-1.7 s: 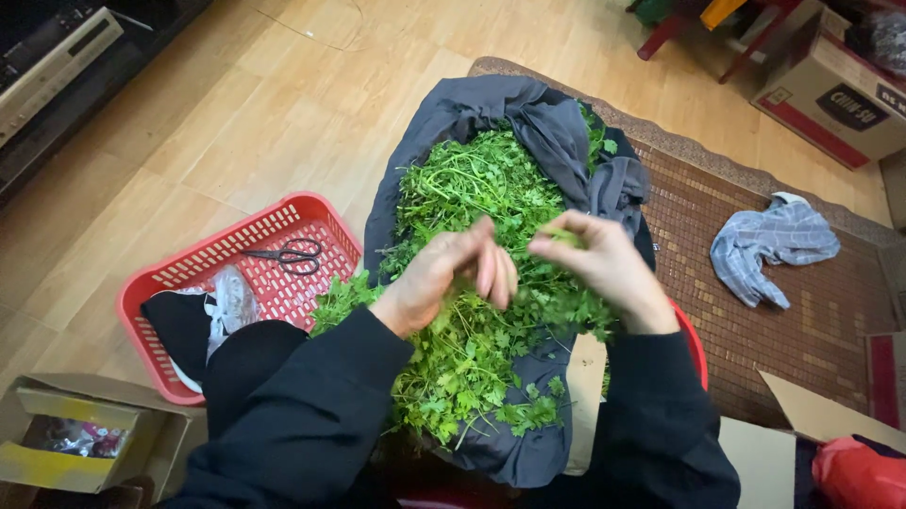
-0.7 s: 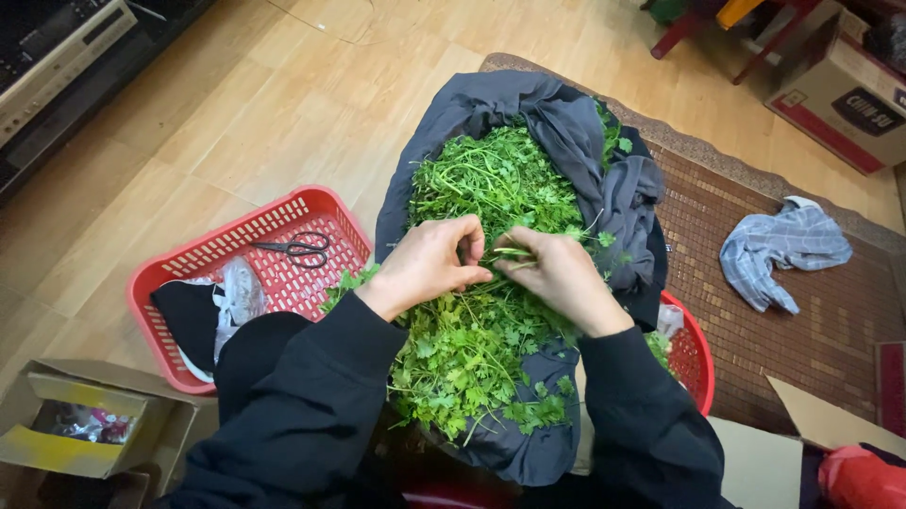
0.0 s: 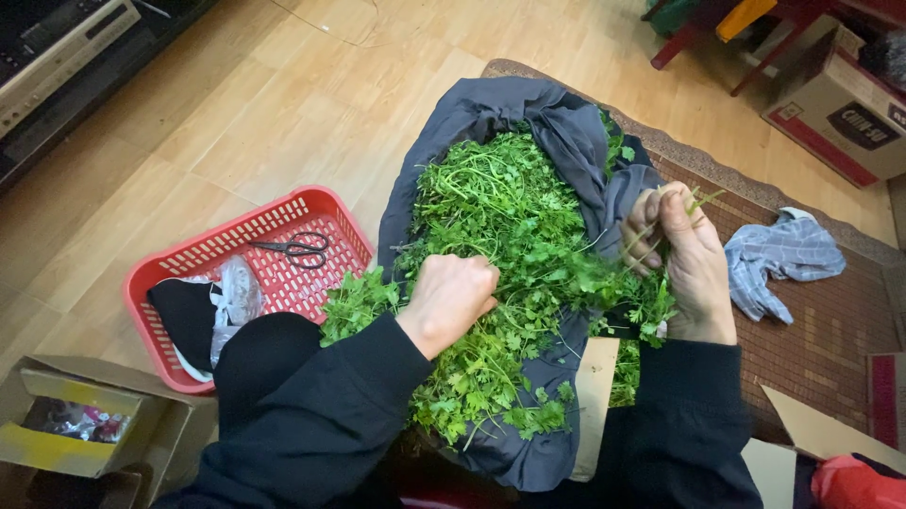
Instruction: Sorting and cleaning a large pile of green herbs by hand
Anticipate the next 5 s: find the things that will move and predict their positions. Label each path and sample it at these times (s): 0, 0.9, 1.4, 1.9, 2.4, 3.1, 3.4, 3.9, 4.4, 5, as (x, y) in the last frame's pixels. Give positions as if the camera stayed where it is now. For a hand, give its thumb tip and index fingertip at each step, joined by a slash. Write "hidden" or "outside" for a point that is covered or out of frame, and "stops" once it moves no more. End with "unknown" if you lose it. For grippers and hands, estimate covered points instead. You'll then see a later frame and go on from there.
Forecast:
bunch of green herb sprigs: (634, 276) (570, 278) (551, 280) (679, 267) (678, 273) (636, 278) (610, 293) (610, 280) (609, 284) (512, 288)
left hand: (484, 295)/(484, 287) (496, 267)/(494, 248) (510, 257)/(509, 254) (490, 270)/(487, 254) (483, 263)/(475, 245) (465, 236)/(465, 220) (529, 273)/(534, 224) (496, 221)/(527, 222) (552, 339)/(571, 350) (464, 200)/(458, 182)
right hand: (675, 192)/(659, 213) (544, 264)/(540, 252) (526, 268)/(519, 255) (752, 186)/(715, 204) (730, 188)/(698, 210) (614, 225)/(615, 227) (571, 275)/(571, 271) (576, 239)/(572, 224) (572, 240)/(571, 229) (493, 272)/(489, 251)

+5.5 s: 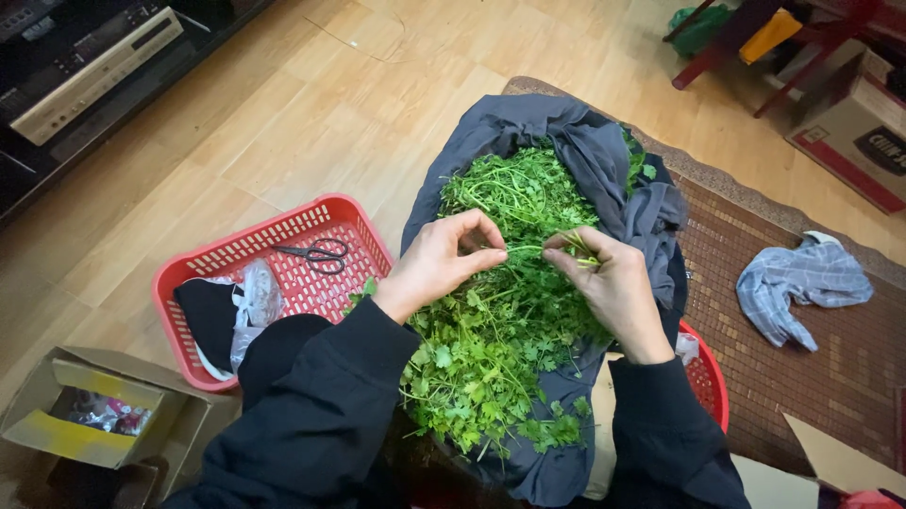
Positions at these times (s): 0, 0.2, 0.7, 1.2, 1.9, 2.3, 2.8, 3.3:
bunch of green herb sprigs: (571, 287) (552, 290) (568, 283) (604, 281) (547, 289) (655, 280) (668, 279) (667, 297)
left hand: (499, 261)/(496, 246) (504, 262)/(503, 248) (469, 264)/(464, 242) (483, 231)/(481, 205) (520, 254)/(511, 225) (514, 245)/(508, 209) (471, 212)/(468, 187) (462, 206)/(477, 161)
right hand: (549, 258)/(548, 247) (533, 262)/(530, 231) (559, 242)/(560, 250) (611, 229)/(600, 219) (531, 265)/(533, 253) (723, 198)/(674, 236) (755, 206)/(700, 237) (752, 210)/(717, 204)

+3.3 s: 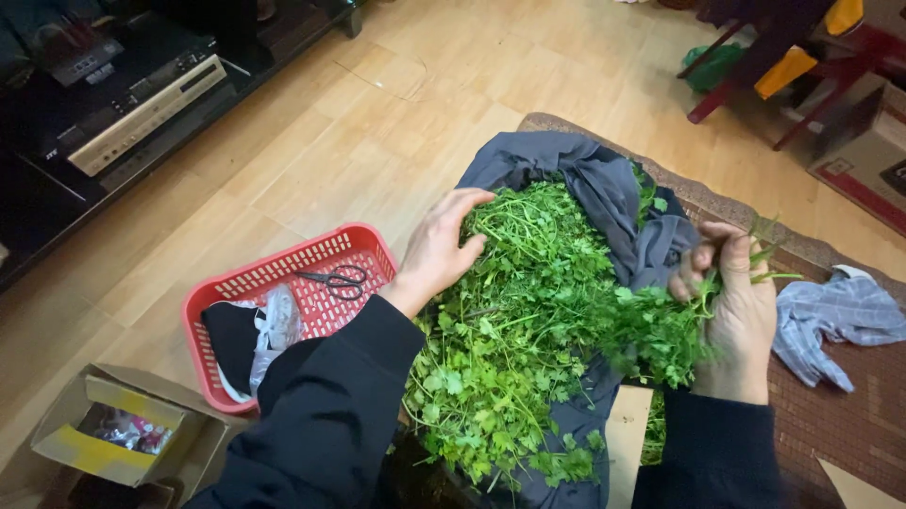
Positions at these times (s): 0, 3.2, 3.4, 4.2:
bunch of green herb sprigs: (671, 320) (633, 441) (618, 454) (624, 460)
right hand: (746, 235)/(713, 230) (684, 368)/(674, 360) (659, 385)/(648, 378) (689, 402)/(672, 395)

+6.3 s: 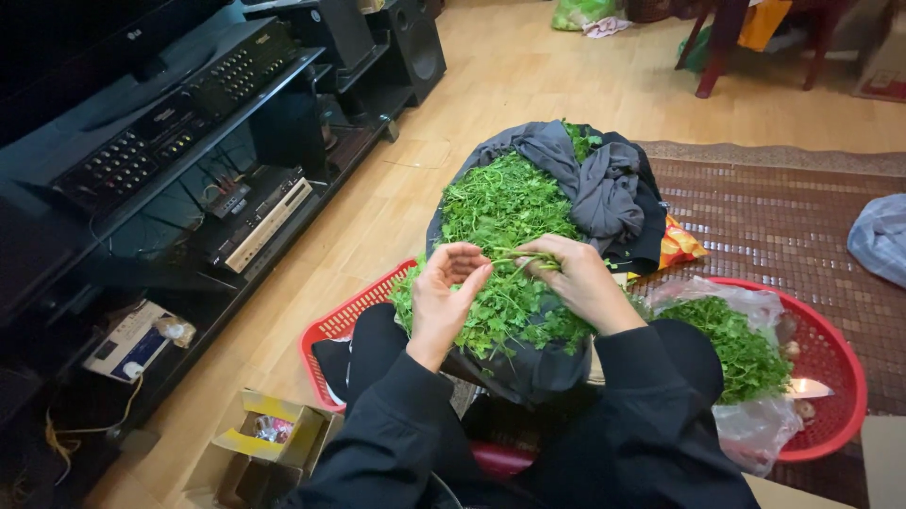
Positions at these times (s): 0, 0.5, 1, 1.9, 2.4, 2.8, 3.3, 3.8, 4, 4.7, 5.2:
bunch of green herb sprigs: (555, 297) (582, 288) (607, 283) (572, 293) (531, 310) (630, 267) (646, 268) (644, 279) (646, 278) (589, 298) (585, 301)
left hand: (492, 270)/(479, 251) (486, 260)/(473, 238) (507, 264)/(494, 217) (444, 246)/(471, 261) (467, 253)/(495, 260) (473, 263)/(471, 250) (479, 254)/(475, 255) (553, 315)/(556, 300) (549, 298)/(549, 292) (535, 272)/(543, 264) (545, 279)/(554, 270)
right hand: (523, 268)/(515, 260) (552, 243)/(542, 235) (581, 218)/(572, 216) (550, 235)/(548, 231) (489, 279)/(486, 266) (661, 194)/(646, 208) (703, 192)/(678, 212) (709, 188)/(673, 210) (716, 187)/(677, 209) (552, 242)/(560, 233) (553, 246)/(558, 241)

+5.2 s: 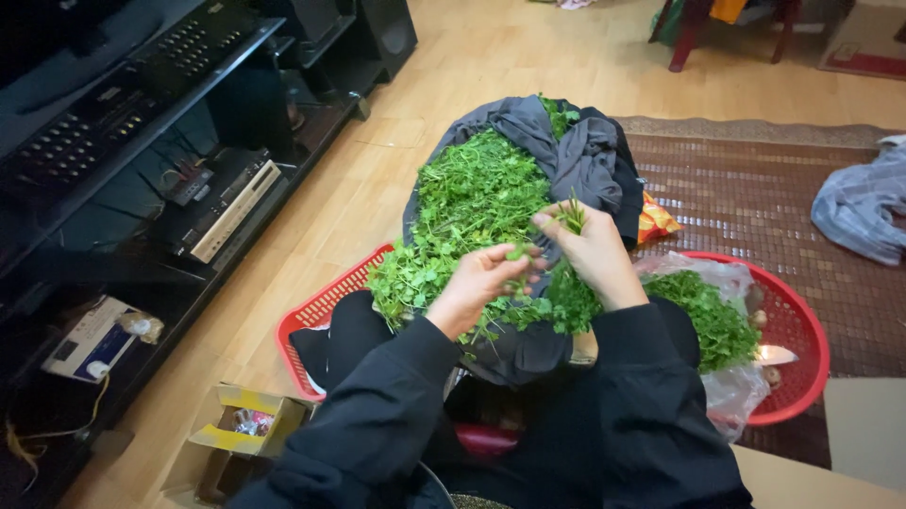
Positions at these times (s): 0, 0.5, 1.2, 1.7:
bunch of green herb sprigs: (569, 280) (592, 253) (588, 260) (578, 269)
left hand: (529, 259)/(537, 249) (453, 232)/(454, 222) (439, 214)/(438, 208) (412, 167)/(404, 161)
right hand: (537, 224)/(541, 220) (598, 177)/(595, 186) (592, 184)/(585, 190) (558, 209)/(559, 205)

